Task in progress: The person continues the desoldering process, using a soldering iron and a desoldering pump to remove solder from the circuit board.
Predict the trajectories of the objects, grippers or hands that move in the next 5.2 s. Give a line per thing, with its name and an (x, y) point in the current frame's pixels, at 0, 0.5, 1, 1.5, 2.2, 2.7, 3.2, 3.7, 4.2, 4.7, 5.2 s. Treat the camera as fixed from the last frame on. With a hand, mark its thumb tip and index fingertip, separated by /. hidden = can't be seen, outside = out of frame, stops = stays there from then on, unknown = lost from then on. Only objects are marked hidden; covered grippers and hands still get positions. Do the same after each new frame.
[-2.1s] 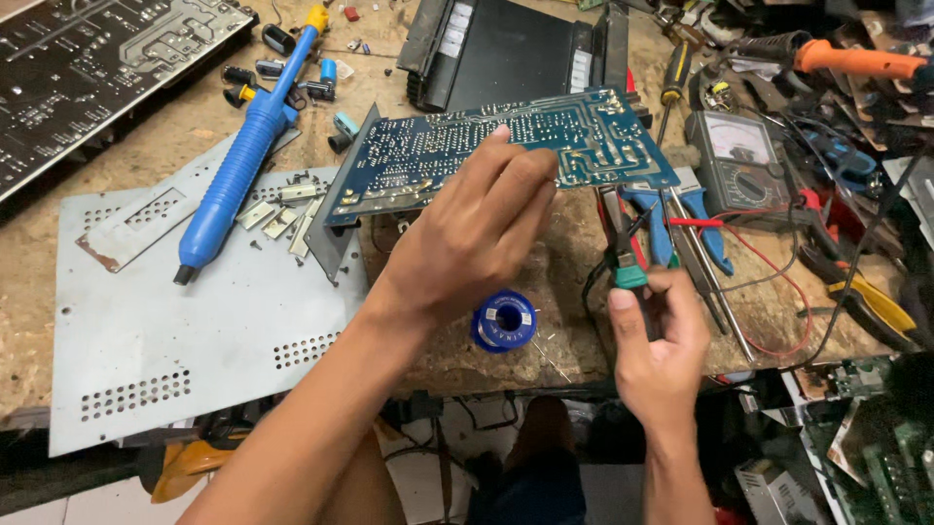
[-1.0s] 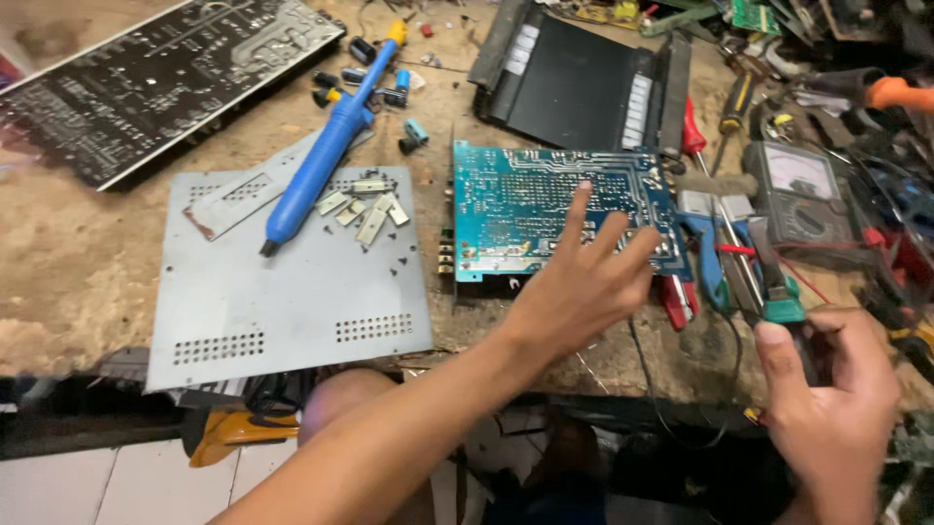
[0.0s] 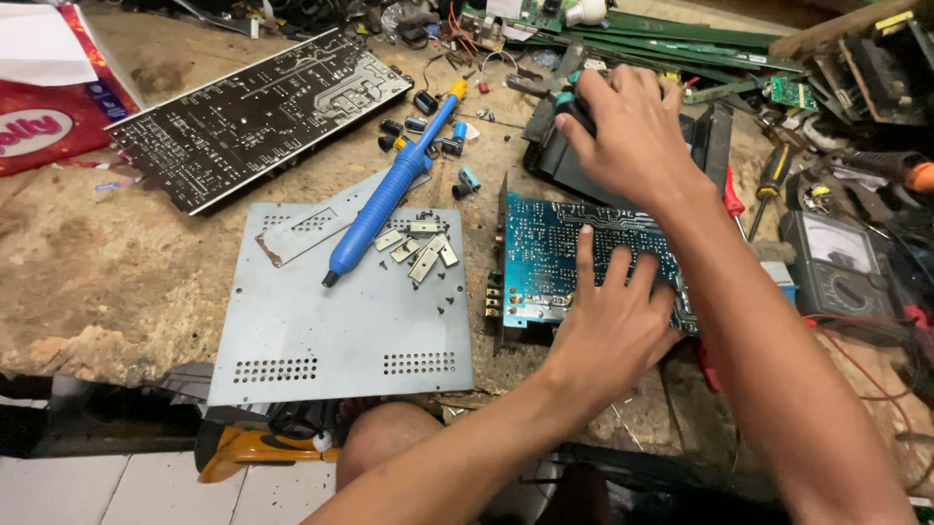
blue-green circuit board: (595, 262) (595, 262) (595, 262) (595, 262) (595, 262) (595, 262) (603, 265) (631, 249) (658, 216) (659, 218) (658, 227)
green-handled pliers: (566, 105) (534, 98) (518, 117) (542, 107) (836, 308) (830, 347) (844, 350) stops
left hand: (674, 334)/(656, 297) (634, 337)/(649, 300) (666, 345)/(650, 272) (667, 333)/(643, 286) (647, 343)/(649, 270) (650, 339)/(673, 273) (645, 381)/(659, 277) (660, 299)/(660, 229) (596, 234)/(696, 212) (664, 263)/(731, 221) (666, 286)/(707, 262)
right hand: (562, 121)/(585, 107) (531, 123)/(547, 92) (518, 147)/(517, 137) (557, 150)/(543, 121) (831, 325)/(871, 333) (810, 337)/(818, 334) (734, 344)/(726, 337) (789, 305)/(784, 303) (817, 284)/(814, 284) (817, 284)/(809, 286) (815, 289)/(811, 294)

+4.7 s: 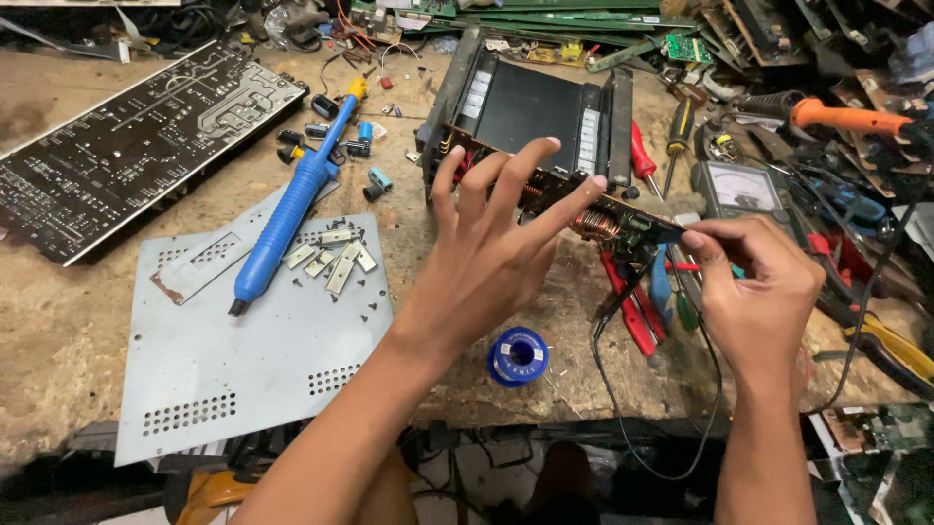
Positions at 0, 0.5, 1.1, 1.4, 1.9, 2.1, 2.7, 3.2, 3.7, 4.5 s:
blue-green circuit board: (560, 190) (559, 199) (553, 227) (546, 232) (549, 242) (552, 243) (538, 258) (535, 264) stops
blue spool of solder wire: (518, 356) (518, 356) (518, 356) (518, 356) (518, 356) (527, 356) (709, 330) stops
black test probe with cable: (620, 296) (620, 296) (620, 296) (620, 296) (676, 274) (668, 271) stops
left hand: (552, 236)/(597, 185) (555, 258)/(584, 229) (516, 239)/(575, 234) (520, 254)/(559, 243) (523, 283)/(555, 232) (520, 292)/(550, 234) (511, 346)/(550, 245) (544, 367)/(567, 256) (416, 231)/(382, 174) (300, 226)/(259, 197)
right hand: (699, 232)/(692, 234) (697, 236)/(694, 242) (692, 269)/(685, 268) (629, 359)/(650, 339) (670, 345)/(676, 339) (516, 388)/(548, 324) (698, 340)/(729, 308) (702, 340)/(742, 310) (730, 453)/(727, 443) (751, 483)/(748, 476)

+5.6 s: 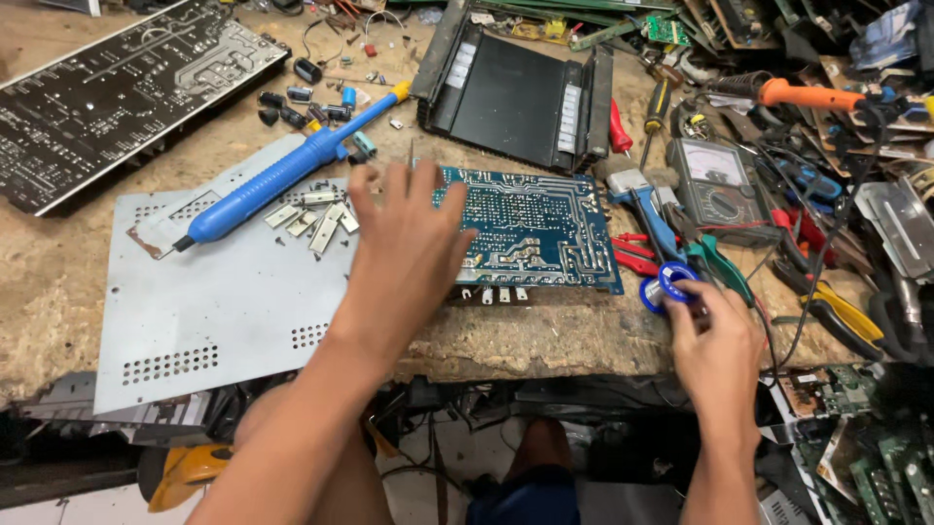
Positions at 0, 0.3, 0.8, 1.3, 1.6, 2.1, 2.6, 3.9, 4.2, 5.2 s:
blue spool of solder wire: (668, 287) (664, 306) (627, 320) (601, 318) (496, 262) (488, 248) (483, 252) (480, 255) stops
orange-handled soldering iron: (787, 93) (787, 93) (787, 93) (787, 93) (787, 93) (867, 69) hidden (631, 386) (627, 384) (624, 385)
left hand: (472, 235)/(449, 203) (586, 334)/(584, 253) (624, 345)/(633, 296) (618, 359)/(622, 335) (515, 296)/(522, 263) (487, 276)/(487, 244) (471, 274)/(478, 252) (469, 271)/(469, 254) (460, 273)/(469, 252) (457, 275)/(463, 256)
right hand: (672, 304)/(676, 288) (675, 329)/(685, 315) (638, 348)/(686, 279) (683, 284)/(679, 295) (822, 133)/(828, 132) (925, 74)/(891, 77) unknown

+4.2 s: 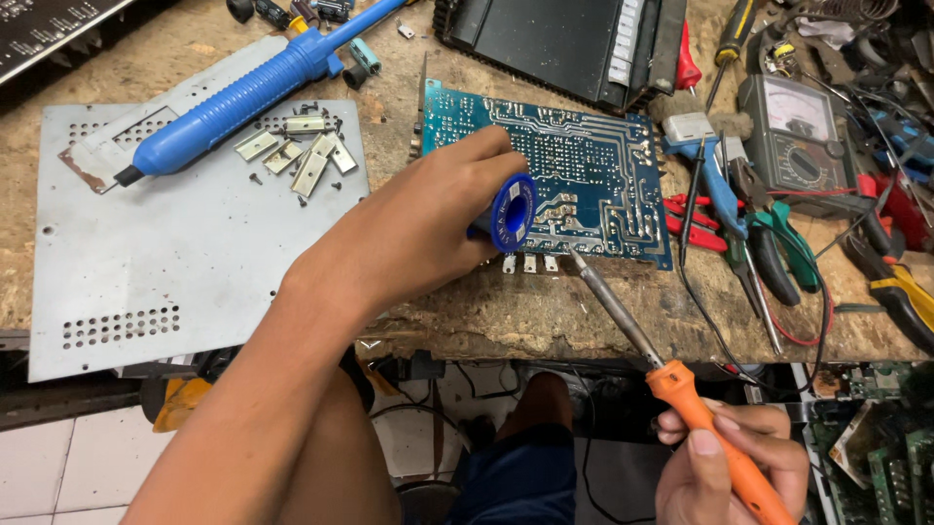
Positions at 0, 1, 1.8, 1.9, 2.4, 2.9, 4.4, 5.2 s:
orange-handled soldering iron: (676, 386) (671, 387) (684, 379) (684, 379) (670, 384) (666, 388) (707, 349) (719, 355)
right hand: (711, 431)/(725, 433) (706, 434)/(722, 435) (729, 418)/(738, 420) (728, 419)/(738, 420) (711, 434)/(725, 432) (711, 437)/(725, 439) (758, 382)/(767, 387) (774, 390)/(787, 391)

